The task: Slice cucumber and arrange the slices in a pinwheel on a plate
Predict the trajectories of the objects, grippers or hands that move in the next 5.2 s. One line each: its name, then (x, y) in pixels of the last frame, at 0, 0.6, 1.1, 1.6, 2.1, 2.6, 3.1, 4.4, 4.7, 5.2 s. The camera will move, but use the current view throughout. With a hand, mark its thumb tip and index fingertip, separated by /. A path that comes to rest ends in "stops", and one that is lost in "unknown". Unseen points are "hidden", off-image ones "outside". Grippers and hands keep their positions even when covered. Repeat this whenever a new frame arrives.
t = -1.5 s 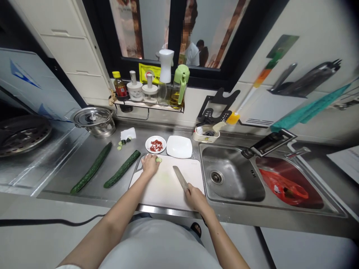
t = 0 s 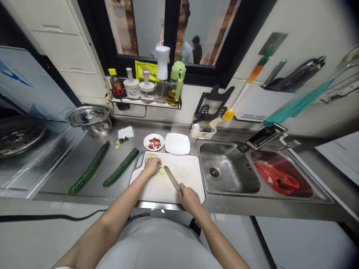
right hand: (180, 190)/(180, 190) (180, 190)/(178, 190) (179, 191)/(176, 189) (179, 190)/(175, 188) (182, 195)/(179, 193) (180, 193)/(178, 191) (179, 190)/(175, 188) (179, 190)/(176, 188) (181, 188)/(177, 186) (181, 185)/(178, 183)

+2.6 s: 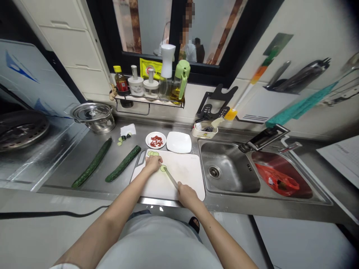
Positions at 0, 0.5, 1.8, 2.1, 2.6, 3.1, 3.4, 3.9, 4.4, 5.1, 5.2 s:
kitchen knife with black handle: (174, 182) (174, 181) (174, 181) (174, 179) (174, 177) (184, 176) (185, 174) (183, 174) stops
round cucumber slice: (163, 168) (163, 168) (163, 168) (163, 168) (163, 168) (163, 168) (165, 167) (164, 171) (149, 172) hidden hidden
left hand: (160, 164)/(162, 163) (161, 164)/(162, 163) (160, 164)/(162, 163) (160, 164)/(162, 162) (160, 164)/(162, 162) (160, 163)/(162, 163) (162, 164)/(163, 166) (162, 169)/(161, 169) (147, 171)/(146, 171) (152, 163)/(152, 158) (153, 160)/(154, 156)
right hand: (181, 190)/(178, 189) (180, 188)/(176, 186) (180, 188)/(177, 185) (182, 185)/(178, 183) (182, 183)/(179, 180) (188, 183)/(187, 183) (189, 182)/(188, 182) (187, 181)/(186, 182) stops

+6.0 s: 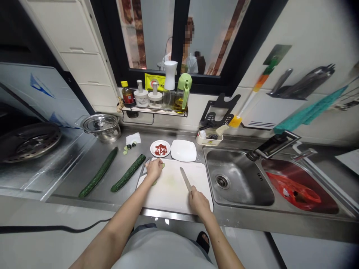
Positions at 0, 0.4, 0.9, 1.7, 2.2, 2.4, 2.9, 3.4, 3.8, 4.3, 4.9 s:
kitchen knife with black handle: (187, 183) (188, 183) (188, 186) (184, 195) (183, 194) (183, 194) (181, 191) (181, 192) (181, 192) (181, 192) (181, 189)
round cucumber slice: (162, 165) (170, 177) stops
left hand: (161, 165)/(162, 164) (168, 174)/(169, 174) (166, 175)/(167, 174) stops
right hand: (192, 192)/(191, 192) (192, 191)/(192, 192) (192, 192)/(192, 195) (189, 201)/(189, 202) (189, 201)/(188, 200) (188, 200)/(188, 200) (187, 197)/(185, 196) (188, 199)/(186, 199) (189, 198)/(185, 196) (190, 200)/(186, 198) (189, 195)/(185, 194)

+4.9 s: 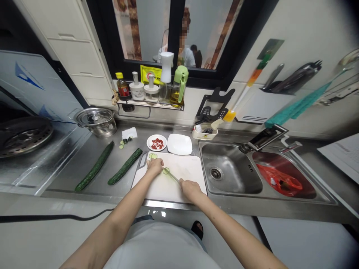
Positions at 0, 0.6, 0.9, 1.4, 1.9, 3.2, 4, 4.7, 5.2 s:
kitchen knife with black handle: (177, 180) (177, 178) (178, 179) (188, 175) stops
round cucumber slice: (166, 171) (166, 171) (166, 171) (166, 171) (167, 170) (149, 177) (149, 177) (149, 177) hidden
round cucumber slice: (154, 156) (154, 156) (154, 156) (154, 156) (154, 156) (154, 156) (154, 156) (157, 157) (168, 173)
left hand: (163, 167)/(163, 166) (162, 168)/(163, 166) (163, 168)/(162, 166) (163, 167)/(163, 166) (165, 169)/(165, 168) (145, 176)/(146, 176) (155, 156)/(153, 155) (155, 156)/(157, 154) (164, 170)/(167, 169)
right hand: (185, 186)/(181, 184) (184, 183)/(183, 182) (186, 184)/(183, 183) (191, 181)/(191, 182) stops

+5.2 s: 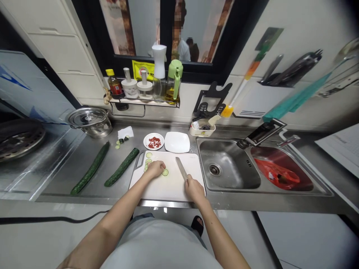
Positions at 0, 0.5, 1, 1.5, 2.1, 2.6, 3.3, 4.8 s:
kitchen knife with black handle: (183, 173) (179, 183) (178, 187) (177, 187) (176, 185) (175, 184) (176, 184) (176, 181)
right hand: (188, 180)/(187, 179) (185, 190)/(184, 188) (185, 194)/(183, 192) (184, 197)/(181, 192) (183, 193)/(180, 189) (183, 192)/(179, 188) (184, 192)/(180, 189) (185, 188)/(181, 185)

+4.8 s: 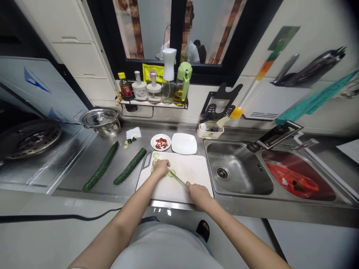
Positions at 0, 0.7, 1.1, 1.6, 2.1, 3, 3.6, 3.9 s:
kitchen knife with black handle: (183, 183) (185, 185) (187, 189) (193, 176) (193, 175) (195, 180) stops
round cucumber slice: (172, 173) (172, 173) (172, 173) (172, 173) (172, 173) (153, 182) stops
left hand: (168, 170)/(169, 167) (168, 170)/(169, 167) (168, 170)/(169, 167) (168, 170)/(169, 167) (171, 171)/(170, 171) (151, 179)/(150, 179) (151, 173)/(151, 171) (154, 157)/(153, 155)
right hand: (192, 191)/(188, 188) (194, 191)/(190, 190) (196, 196)/(192, 195) (195, 182)/(194, 182) (196, 183)/(196, 181) (198, 189)/(199, 180) (198, 187)/(200, 185) (198, 187)/(200, 192)

